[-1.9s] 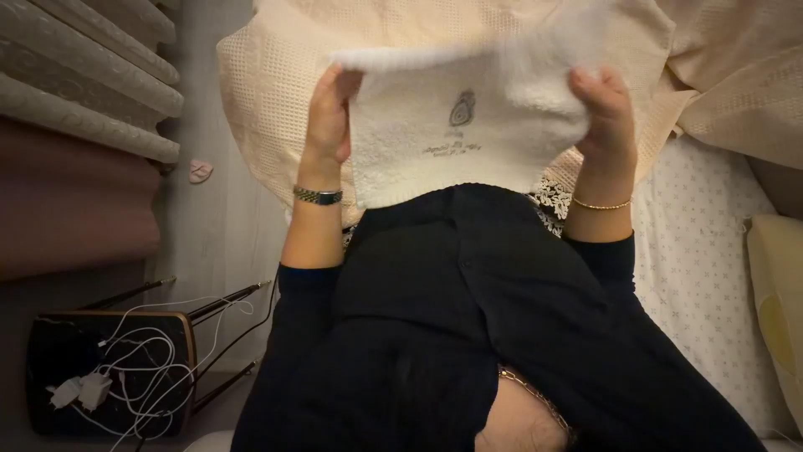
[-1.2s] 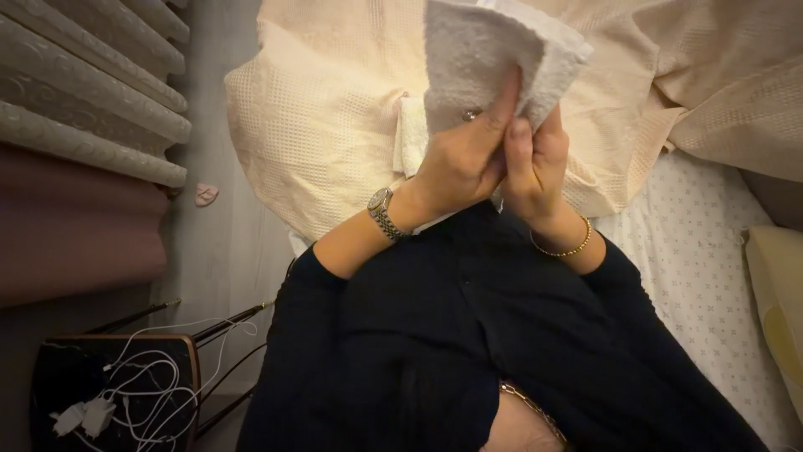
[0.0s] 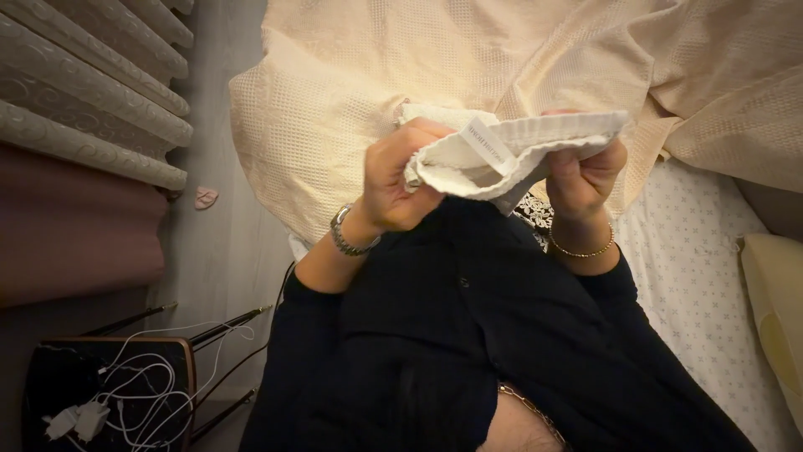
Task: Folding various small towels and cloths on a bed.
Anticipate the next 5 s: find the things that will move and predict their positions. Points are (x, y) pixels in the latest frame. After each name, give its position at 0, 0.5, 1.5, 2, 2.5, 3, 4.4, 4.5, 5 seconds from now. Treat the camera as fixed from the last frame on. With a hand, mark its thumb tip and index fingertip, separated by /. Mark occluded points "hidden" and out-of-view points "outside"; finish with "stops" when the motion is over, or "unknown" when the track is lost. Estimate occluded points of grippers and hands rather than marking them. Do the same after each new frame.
white embroidered towel: (514, 153) (502, 181) (471, 138) (468, 145) (476, 155) (470, 147) (465, 111) (490, 86) (457, 45)
left hand: (451, 180)/(451, 155) (447, 228)/(455, 134) (448, 178)/(431, 96) (433, 162)/(420, 122) (439, 165)/(425, 98) (432, 157)/(429, 106) (421, 122)/(395, 84) (410, 110)/(377, 79) (432, 139)/(399, 111)
right hand: (566, 150)/(566, 126) (557, 169)/(543, 150) (492, 167)/(507, 94) (491, 151)/(509, 131) (521, 141)/(533, 118) (525, 144)/(492, 117) (500, 121)/(488, 109) (516, 94)/(503, 86) (489, 66)/(490, 66)

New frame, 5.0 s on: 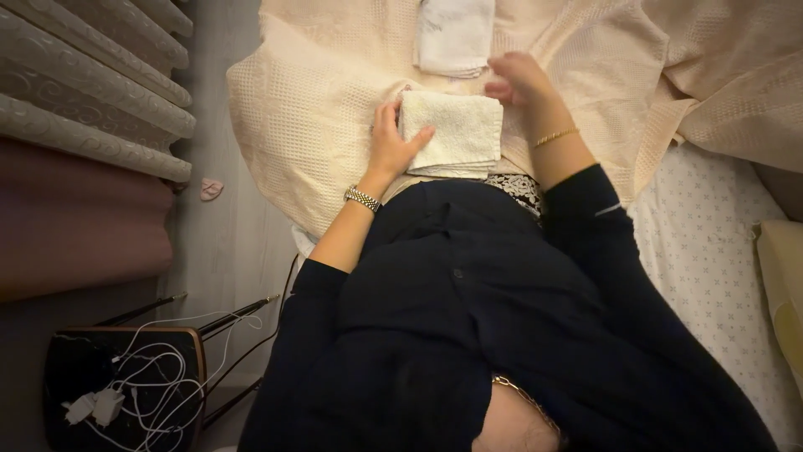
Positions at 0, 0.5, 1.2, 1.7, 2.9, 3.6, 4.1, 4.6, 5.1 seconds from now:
cream towel with bow: (453, 132) (451, 129) (457, 136) (494, 144) (472, 135) (477, 108) (487, 96) (479, 151) (471, 216)
left hand: (433, 130)/(399, 100) (422, 120)/(408, 111) (409, 106)/(408, 81) (430, 121)/(441, 99) (386, 104)/(402, 96) (316, 95)/(331, 75) (293, 108)/(258, 68) (208, 193)/(177, 146) (186, 219)/(190, 189)
right hand: (492, 52)/(493, 52) (488, 107)/(491, 92) (490, 128)/(493, 98) (552, 93)/(535, 97) (515, 100)/(551, 68) (624, 71)/(621, 80) (683, 82)/(716, 39) (725, 122)/(770, 123) outside/(802, 207)

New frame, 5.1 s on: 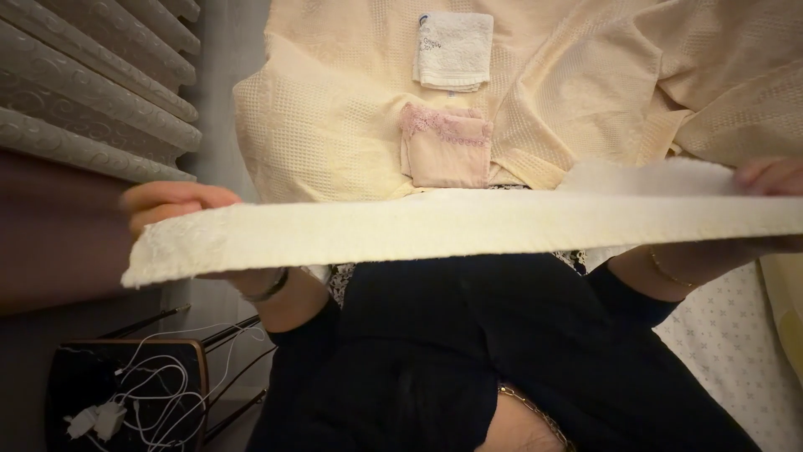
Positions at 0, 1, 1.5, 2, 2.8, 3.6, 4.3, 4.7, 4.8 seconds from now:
cream towel with bow: (470, 223) (467, 97) (478, 90) (480, 117) (549, 170) (525, 185) (478, 246) (465, 202) (469, 188)
left hand: (197, 227)/(200, 200) (464, 109)/(448, 100) (482, 133)/(482, 115) (504, 158)/(507, 122) (477, 173)/(478, 132) (366, 221)/(355, 187) (450, 235)/(487, 234) (414, 182)/(431, 171) (389, 168)/(411, 160)
right hand: outside/(800, 211) (498, 98)/(508, 108) (500, 108)/(495, 105) (536, 79)/(538, 99) (645, 126)/(623, 139) (689, 150)/(657, 148) (619, 161)/(594, 168) (545, 203)/(524, 183) (546, 178)/(531, 162)

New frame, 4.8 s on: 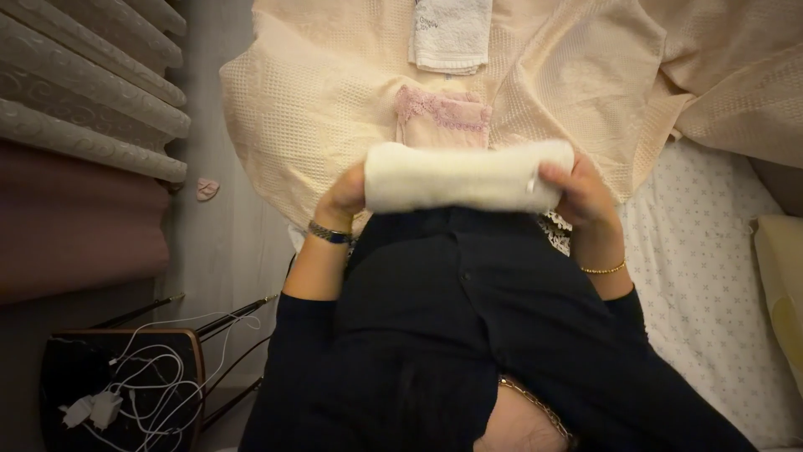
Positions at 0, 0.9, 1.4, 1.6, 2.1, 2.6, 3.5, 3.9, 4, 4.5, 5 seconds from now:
cream towel with bow: (464, 177) (464, 129) (468, 135) (468, 133) (467, 103) (469, 128) (518, 132) (465, 133) (473, 135) (483, 150) (469, 157)
left hand: (382, 156)/(405, 148) (382, 139)/(370, 126) (411, 105)/(401, 87) (442, 131)/(423, 107) (404, 118)/(393, 98) (372, 113)/(364, 89) (469, 144)/(481, 133) (435, 98)/(444, 93) (437, 106)/(444, 97) (423, 115)/(448, 101) (425, 148)/(438, 126)
right hand: (543, 168)/(527, 151) (539, 135)/(563, 122) (540, 89)/(549, 85) (510, 111)/(533, 96) (534, 117)/(552, 106) (579, 97)/(598, 88) (568, 81)/(543, 56) (556, 82)/(486, 90) (525, 85)/(481, 93) (526, 106)/(508, 85) (519, 133)/(514, 133)

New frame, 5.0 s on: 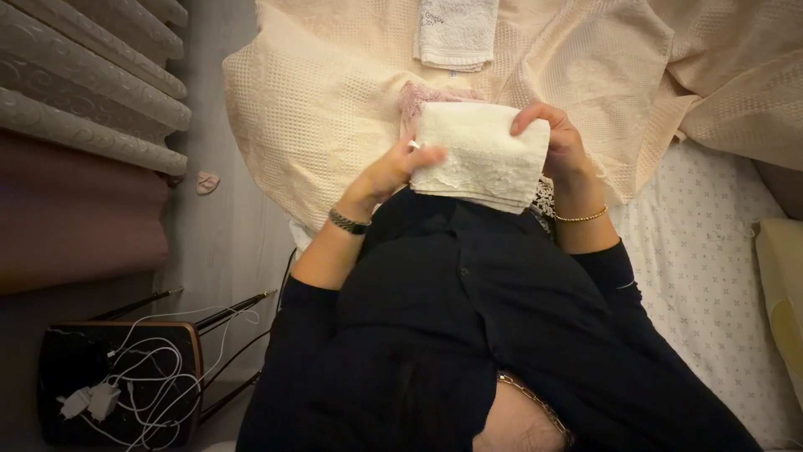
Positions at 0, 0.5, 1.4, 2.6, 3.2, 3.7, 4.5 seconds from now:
cream towel with bow: (478, 154) (500, 28) (472, 7) stops
pink lace-trimmed towel: (429, 95) (429, 95) (466, 126) (469, 111) (481, 82) (470, 102) (489, 71)
left hand: (432, 145)/(445, 123) (454, 13)/(460, 5) (447, 127)/(440, 102) (445, 110)/(454, 95) (481, 109)/(489, 92) (489, 128)/(490, 111) (309, 35)/(314, 15)
right hand: (527, 133)/(522, 133) (581, 93)/(527, 94) (477, 132)/(494, 106) (497, 119)/(501, 111) (475, 129)/(477, 126) (474, 139)/(503, 120) (671, 64)/(663, 60)

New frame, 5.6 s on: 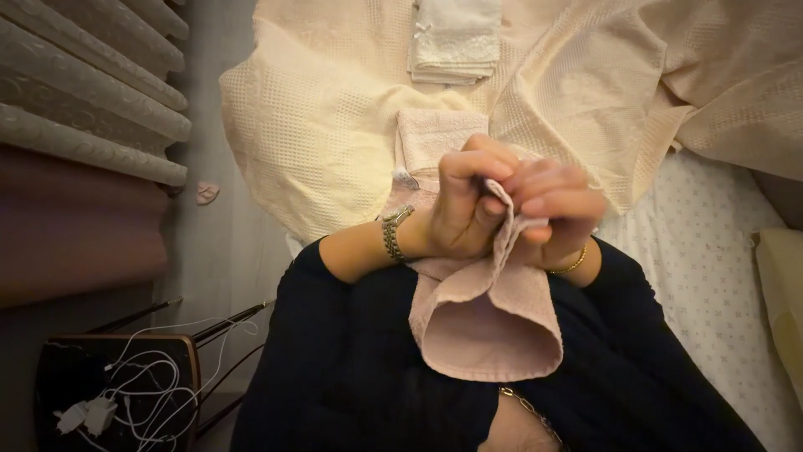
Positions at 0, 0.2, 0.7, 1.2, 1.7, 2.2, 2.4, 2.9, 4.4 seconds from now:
pink lace-trimmed towel: (487, 295) (488, 293) (485, 294) (492, 286) (583, 142) (544, 156) (536, 197) (490, 203) (604, 161)
left hand: (503, 205)/(515, 178) (481, 187)/(503, 179) (511, 206)/(512, 177) (500, 246)/(516, 227) (465, 184)/(431, 162) (402, 144)/(368, 115) (434, 239)/(416, 223) (482, 167)/(489, 155) (416, 164)/(403, 168)
right hand: (528, 234)/(536, 202) (552, 208)/(546, 176) (527, 204)/(522, 155) (599, 172)/(574, 148) (740, 122)/(744, 96) (716, 166)/(721, 143) (737, 174)/(726, 160) (475, 196)/(480, 161) (598, 146)/(635, 134)

